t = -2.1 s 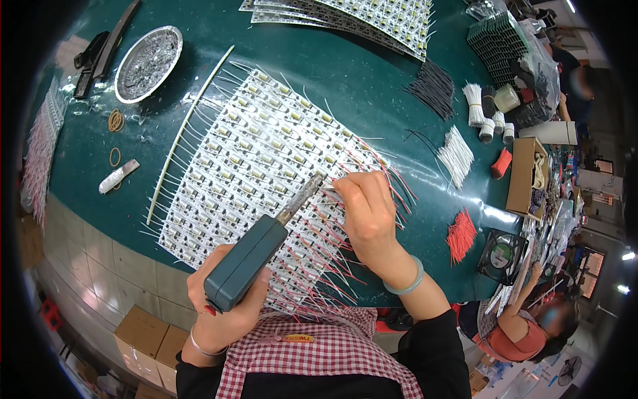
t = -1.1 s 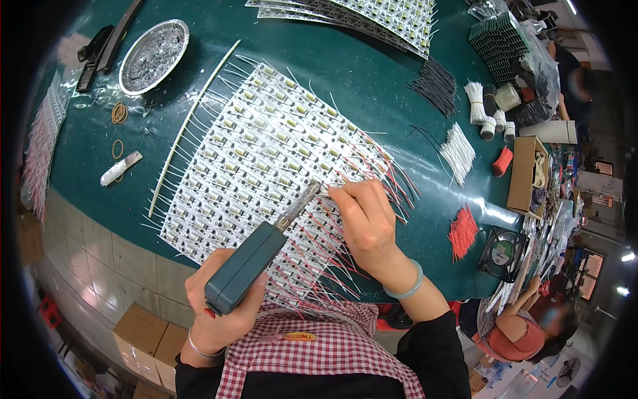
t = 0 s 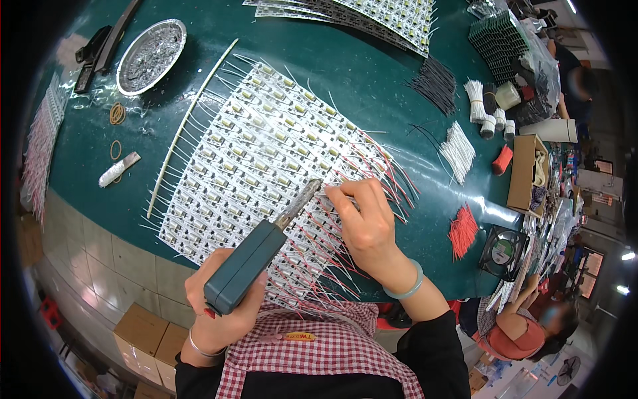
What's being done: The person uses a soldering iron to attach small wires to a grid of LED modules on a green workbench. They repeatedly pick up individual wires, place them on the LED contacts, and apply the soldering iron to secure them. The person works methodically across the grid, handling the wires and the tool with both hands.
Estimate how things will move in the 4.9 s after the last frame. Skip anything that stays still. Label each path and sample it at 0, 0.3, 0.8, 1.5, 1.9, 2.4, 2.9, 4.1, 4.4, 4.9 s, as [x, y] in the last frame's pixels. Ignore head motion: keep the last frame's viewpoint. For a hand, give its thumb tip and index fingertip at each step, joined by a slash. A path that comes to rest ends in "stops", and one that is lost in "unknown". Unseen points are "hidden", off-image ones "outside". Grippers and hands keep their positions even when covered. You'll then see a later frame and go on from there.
dark green soldering gun: [248, 262] [253, 261] [242, 265] [231, 265] [233, 272] [243, 273] [245, 274] [234, 286] [237, 284] [229, 287]
left hand: [258, 274]/[251, 263] [261, 272]/[253, 262] [258, 276]/[251, 260] [250, 280]/[239, 256] [251, 284]/[242, 267] [253, 283]/[244, 274] [254, 283]/[246, 276] [245, 294]/[235, 284] stops
right hand: [339, 209]/[334, 188] [338, 208]/[335, 186] [339, 208]/[333, 186] [345, 220]/[339, 200] [335, 223]/[327, 203] [333, 221]/[326, 203] [334, 220]/[326, 202] [323, 231]/[317, 215] stops

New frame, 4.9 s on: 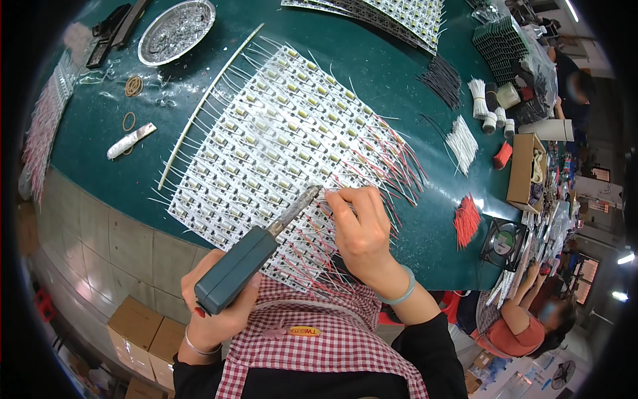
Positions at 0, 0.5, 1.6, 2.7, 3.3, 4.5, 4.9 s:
dark green soldering gun: [239, 266] [235, 265] [241, 275] [224, 278] [229, 285] [226, 289] [218, 292]
left hand: [254, 275]/[247, 265] [251, 277]/[244, 260] [249, 285]/[241, 273] [240, 289]/[232, 273] [241, 292]/[233, 280] [238, 297]/[230, 283] [233, 302]/[224, 286]
right hand: [332, 210]/[333, 193] [339, 212]/[337, 195] [329, 226]/[323, 207] [331, 235]/[323, 221] [322, 234]/[316, 222] [322, 232]/[318, 222] [324, 246]/[317, 234]

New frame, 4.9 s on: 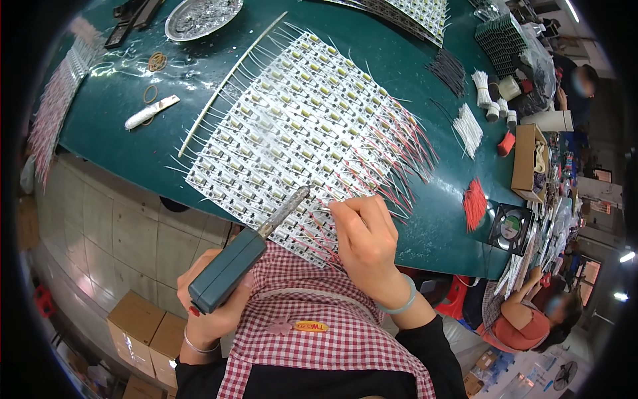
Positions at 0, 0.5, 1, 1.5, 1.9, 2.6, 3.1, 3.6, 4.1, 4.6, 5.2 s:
dark green soldering gun: [231, 266] [234, 270] [239, 269] [229, 272] [224, 273] [227, 281] [233, 279] [226, 282] [232, 280] [231, 280] [225, 283]
left hand: [246, 277]/[238, 260] [247, 278]/[237, 262] [249, 279]/[240, 263] [245, 281]/[236, 267] [242, 284]/[232, 265] [240, 289]/[231, 274] [243, 288]/[233, 274] [240, 290]/[231, 277] [242, 288]/[234, 275] [243, 288]/[234, 276] [239, 293]/[230, 277]
right hand: [341, 219]/[336, 204] [327, 218]/[326, 206] [329, 217]/[325, 204] [330, 217]/[325, 204] [334, 219]/[328, 203] [318, 228]/[315, 221] [319, 229]/[316, 219] [320, 228]/[317, 219] [321, 231]/[313, 219] [317, 227]/[312, 217] [319, 226]/[316, 217]

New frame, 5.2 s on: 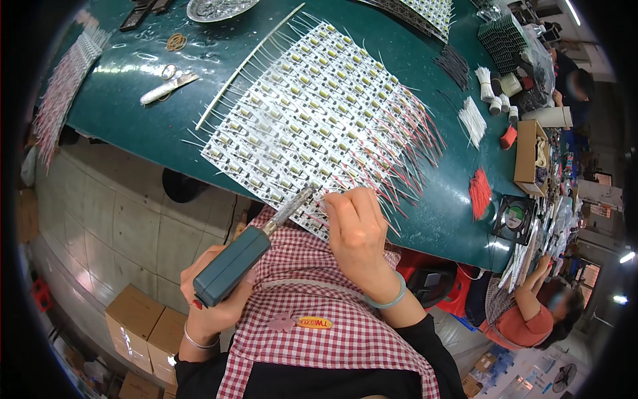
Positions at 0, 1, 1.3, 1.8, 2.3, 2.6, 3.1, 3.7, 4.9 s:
dark green soldering gun: [235, 262] [239, 271] [237, 272] [224, 270] [219, 267] [218, 268] [215, 276] [231, 281] [188, 241]
left hand: [249, 273]/[241, 256] [247, 278]/[239, 265] [247, 280]/[239, 269] [242, 281]/[234, 263] [239, 278]/[228, 261] [238, 279]/[226, 261] [235, 287]/[224, 268] [243, 289]/[235, 276] [216, 252]/[199, 236]
right hand: [333, 206]/[331, 196] [325, 212]/[325, 208] [324, 212]/[325, 209] [323, 213]/[326, 211] [345, 169]/[349, 167] [343, 167]/[346, 164] [319, 220]/[321, 216] [314, 219]/[319, 215] [308, 229]/[314, 213]

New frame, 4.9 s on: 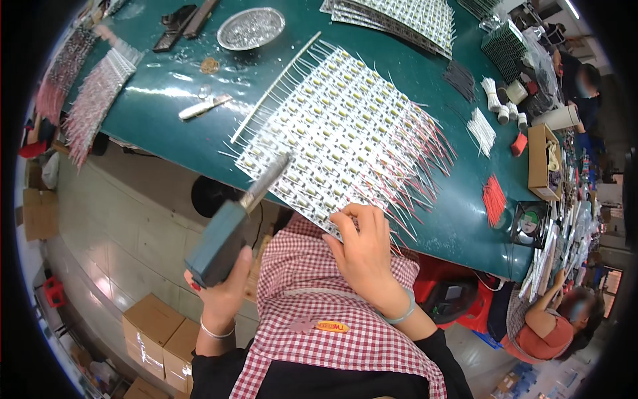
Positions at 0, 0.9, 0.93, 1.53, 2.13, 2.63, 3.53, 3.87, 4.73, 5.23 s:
dark green soldering gun: [219, 239] [219, 117] [225, 115] [214, 114] [216, 122] [222, 122] [229, 124] [254, 103] [346, 123] [365, 125]
small bunch of black wires: hidden hidden hidden hidden [456, 83] [454, 84] [440, 138] [438, 142] [430, 166] [431, 164]
left hand: [244, 251]/[230, 236] [245, 139]/[227, 115] [250, 138]/[232, 114] [240, 134]/[218, 108] [244, 143]/[222, 117] [251, 144]/[229, 118] [261, 147]/[237, 120] [291, 129]/[263, 99] [364, 146]/[350, 124] [375, 140]/[368, 128]
right hand: [331, 235]/[336, 219] [443, 145]/[443, 135] [450, 134]/[450, 125] [453, 97]/[454, 92] [457, 95]/[456, 86] [460, 96]/[459, 91] [441, 110]/[440, 106] [435, 112]/[435, 108] [417, 123]/[414, 104] [417, 122]/[415, 105]

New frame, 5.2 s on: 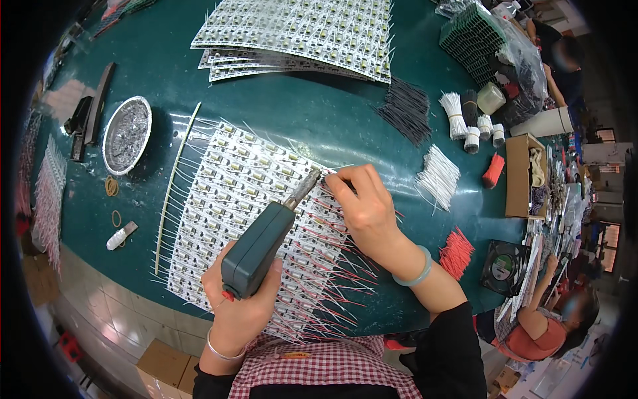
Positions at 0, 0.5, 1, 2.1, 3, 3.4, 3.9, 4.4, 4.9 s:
dark green soldering gun: [261, 244] [269, 244] [254, 252] [274, 244] [257, 249] [261, 246] [277, 243] [198, 275] [146, 266]
left hand: [275, 261]/[265, 247] [278, 259]/[268, 257] [273, 268]/[261, 255] [282, 261]/[269, 257] [275, 268]/[262, 249] [275, 265]/[264, 252] [284, 262]/[272, 251] [208, 268]/[189, 252] [185, 274]/[158, 249]

